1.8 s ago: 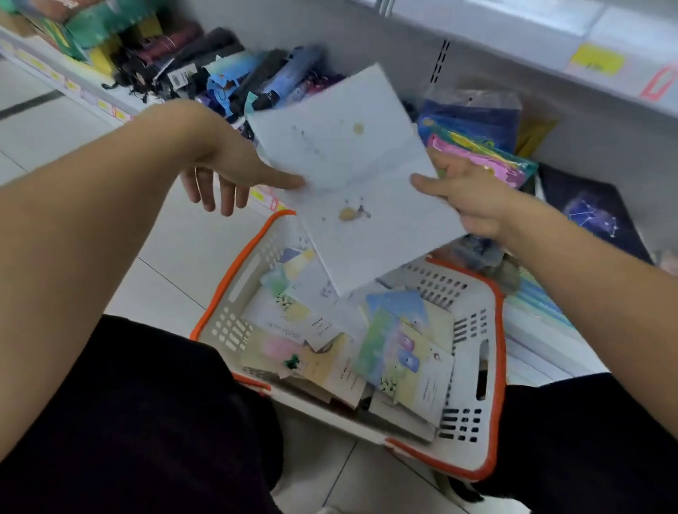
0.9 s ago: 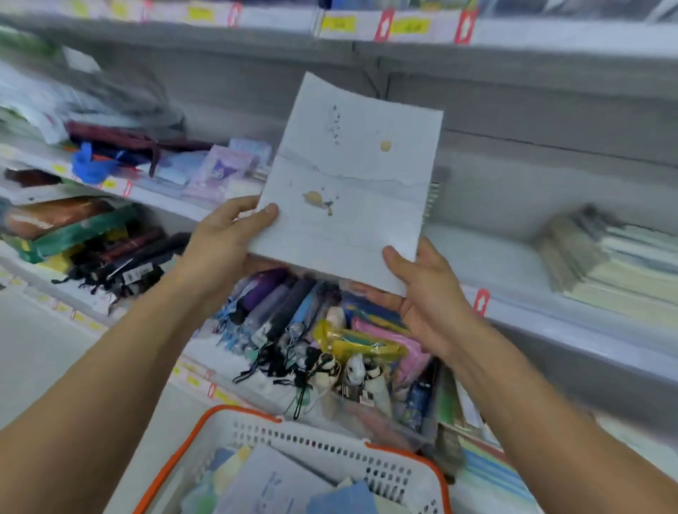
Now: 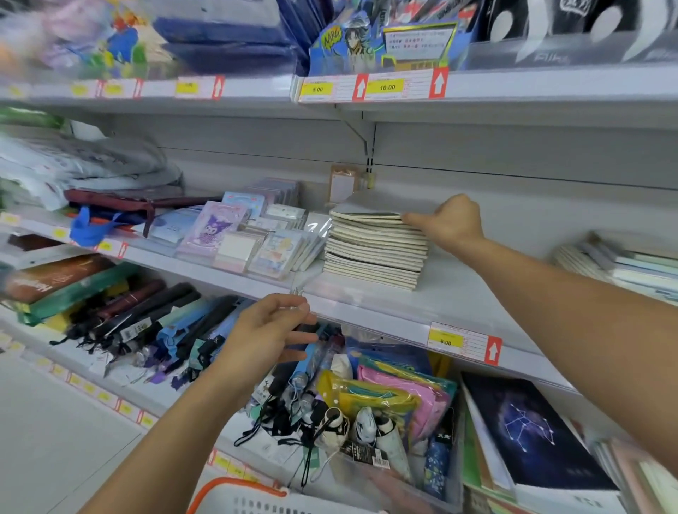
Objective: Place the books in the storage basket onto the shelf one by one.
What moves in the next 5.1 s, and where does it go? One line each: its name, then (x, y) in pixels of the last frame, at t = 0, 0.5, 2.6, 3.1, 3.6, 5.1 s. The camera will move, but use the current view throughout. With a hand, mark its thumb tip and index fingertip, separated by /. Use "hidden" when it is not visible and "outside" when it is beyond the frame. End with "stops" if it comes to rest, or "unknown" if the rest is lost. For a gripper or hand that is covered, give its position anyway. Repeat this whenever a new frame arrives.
white notebook with moon illustration: (376, 208) (372, 212) hidden hidden hidden (377, 226)
green and yellow notebook with blue and purple figures: hidden hidden outside outside outside (222, 388)
blue notebook with three rabbits: outside outside outside outside outside (300, 395)
left hand: (304, 302)/(308, 300) (309, 355)/(313, 355) unknown
right hand: (399, 216)/(440, 224) (402, 223)/(419, 241) outside unknown

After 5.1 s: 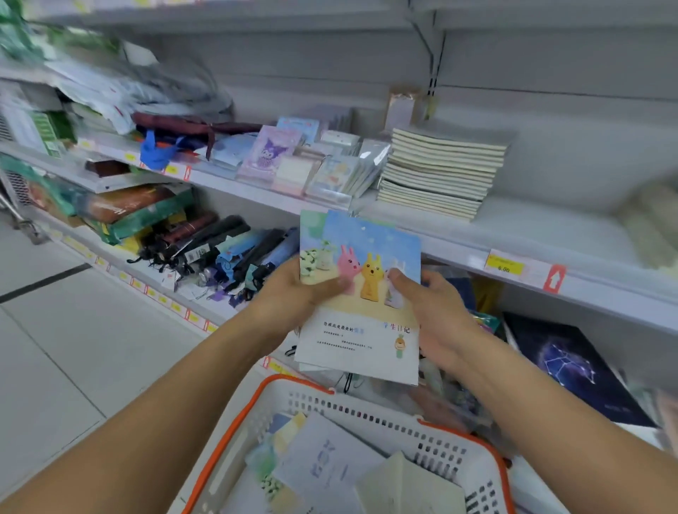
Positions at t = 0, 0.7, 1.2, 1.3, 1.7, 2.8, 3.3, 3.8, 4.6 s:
blue notebook with three rabbits: (362, 297) (468, 116) (467, 125) (466, 125) (453, 121) hidden hidden hidden (470, 126)
cream constellation notebook: (410, 490) hidden hidden hidden hidden outside (306, 380) (285, 373) (346, 275)
cream constellation notebook: hidden hidden hidden hidden hidden hidden outside outside (405, 317)
left hand: (348, 280)/(346, 268) (367, 172)/(365, 175) (363, 191)/(367, 191) (363, 197)/(368, 196) (362, 208)/(365, 212) (339, 384)/(329, 392) (330, 371)/(319, 385) (298, 353)/(288, 345) (385, 240)/(396, 275)
right hand: (389, 271)/(390, 274) (492, 129)/(478, 134) (474, 139)/(509, 130) (464, 135)/(504, 132) (471, 130)/(486, 139) (412, 496)/(416, 497) (317, 410)/(307, 378) outside/(387, 512) (365, 288)/(367, 305)

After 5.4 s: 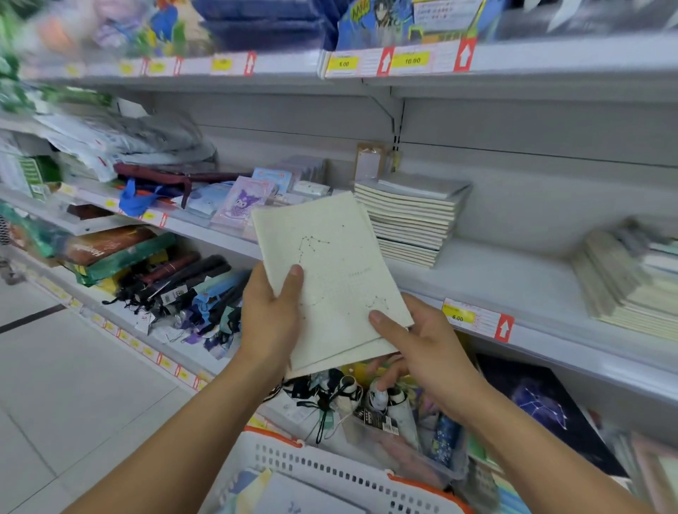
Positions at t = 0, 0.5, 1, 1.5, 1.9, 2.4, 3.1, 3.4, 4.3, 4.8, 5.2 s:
cream constellation notebook: (344, 358) (391, 313) hidden hidden hidden hidden hidden hidden hidden hidden hidden
cream constellation notebook: (331, 278) (365, 248) (382, 241) (416, 180) (416, 178) (415, 180) hidden hidden hidden (419, 184) (419, 184)
pale lavender notebook with Chinese title: (302, 498) hidden hidden hidden hidden hidden outside outside (202, 393) (250, 384) (289, 348)
yellow notebook with two koalas: (249, 493) (249, 493) (249, 493) (249, 493) (249, 493) (249, 493) (249, 493) (249, 493) outside (234, 343) (327, 329)
left hand: (292, 263)/(289, 251) (336, 242)/(331, 218) (346, 243)/(343, 229) (325, 221)/(328, 223) (327, 227)/(330, 229) (327, 255)/(326, 254) (239, 428)/(232, 428) (249, 425)/(231, 437) (201, 391)/(197, 387) (248, 341)/(263, 343) (277, 283)/(323, 292)
right hand: (372, 312)/(364, 300) (400, 287)/(382, 282) (407, 286)/(392, 274) (460, 181)/(455, 177) (420, 195)/(450, 192) (461, 188)/(454, 182) outside outside outside (302, 429)/(283, 424) (325, 379)/(314, 396)

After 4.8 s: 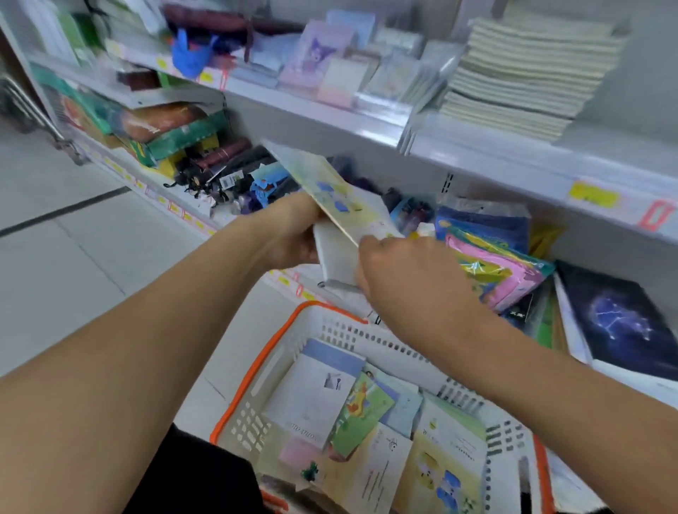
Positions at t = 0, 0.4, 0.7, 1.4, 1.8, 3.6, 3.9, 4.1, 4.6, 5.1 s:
pale lavender notebook with Chinese title: (337, 252) (403, 206) hidden hidden hidden hidden hidden hidden hidden hidden
yellow notebook with two koalas: (337, 199) (471, 175) (467, 161) outside outside hidden hidden hidden hidden hidden
white notebook with blue stripe: (315, 390) (315, 390) (315, 390) hidden hidden (311, 389) (334, 335) (324, 286) (279, 280) (293, 267)
green notebook with bear playing guitar: (360, 413) (360, 413) (360, 413) (360, 413) (360, 413) (360, 413) (360, 413) (360, 413) (340, 394) (396, 347)
left hand: (343, 205)/(354, 211) (392, 129)/(439, 150) (432, 166)/(434, 166) (455, 15)/(454, 38) (446, 64)/(445, 80) unknown
right hand: (409, 292)/(394, 283) (449, 240)/(448, 250) (480, 161)/(493, 180) outside outside (331, 382)/(342, 382) (379, 324)/(375, 310) (371, 287)/(366, 287) (351, 411)/(383, 384) (424, 321)/(415, 318)

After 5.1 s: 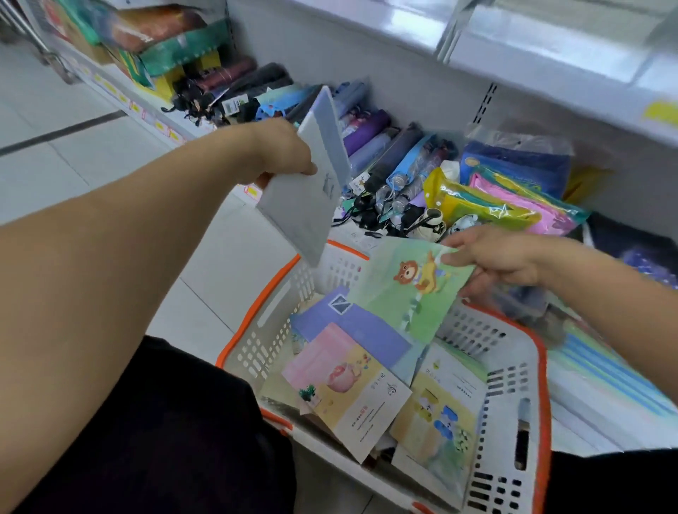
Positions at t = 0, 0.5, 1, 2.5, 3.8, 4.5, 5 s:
white notebook with blue stripe: (307, 180) (402, 161) (431, 137) hidden hidden hidden hidden
green notebook with bear playing guitar: (411, 286) outside outside outside hidden hidden hidden
pink and yellow notebook: (346, 390) (346, 390) (346, 390) (346, 390) (346, 390) (386, 216) (309, 176)
left hand: (317, 167)/(299, 156) (439, 40)/(451, 67) outside/(492, 17) outside (363, 199)/(334, 209) (364, 175)/(322, 220) (308, 152)/(297, 155)
right hand: (444, 262)/(433, 259) (520, 125)/(527, 141) (581, 97)/(563, 92) outside (345, 318)/(375, 315) (403, 223)/(388, 212) (350, 367)/(393, 337)

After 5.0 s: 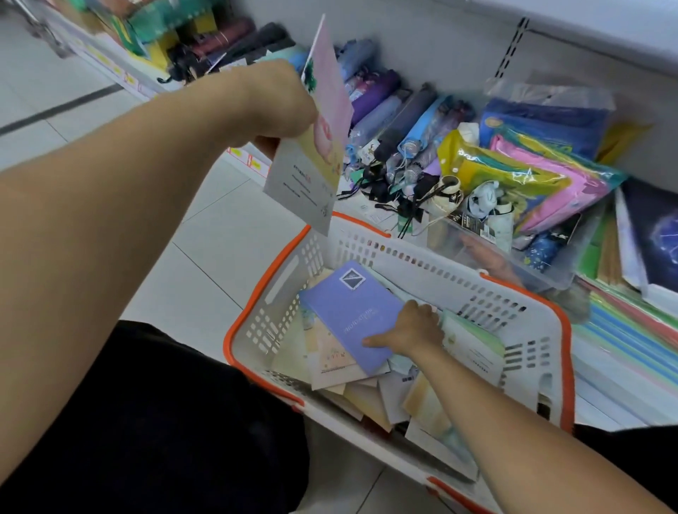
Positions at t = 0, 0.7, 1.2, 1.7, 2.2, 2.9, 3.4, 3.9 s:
pink and yellow notebook: (312, 132) (376, 137) (487, 150) (461, 124) hidden hidden hidden hidden
purple Photo Studio notebook: (358, 316) (471, 110) (508, 59) (510, 36) outside outside outside outside
left hand: (311, 111)/(299, 115) (369, 97)/(384, 110) (464, 76)/(468, 77) (454, 67)/(455, 51) outside outside outside outside/(473, 9)
right hand: (361, 344)/(405, 313) (509, 143)/(485, 139) (527, 118)/(508, 117) (546, 90)/(515, 76) (622, 10)/outside outside outside outside

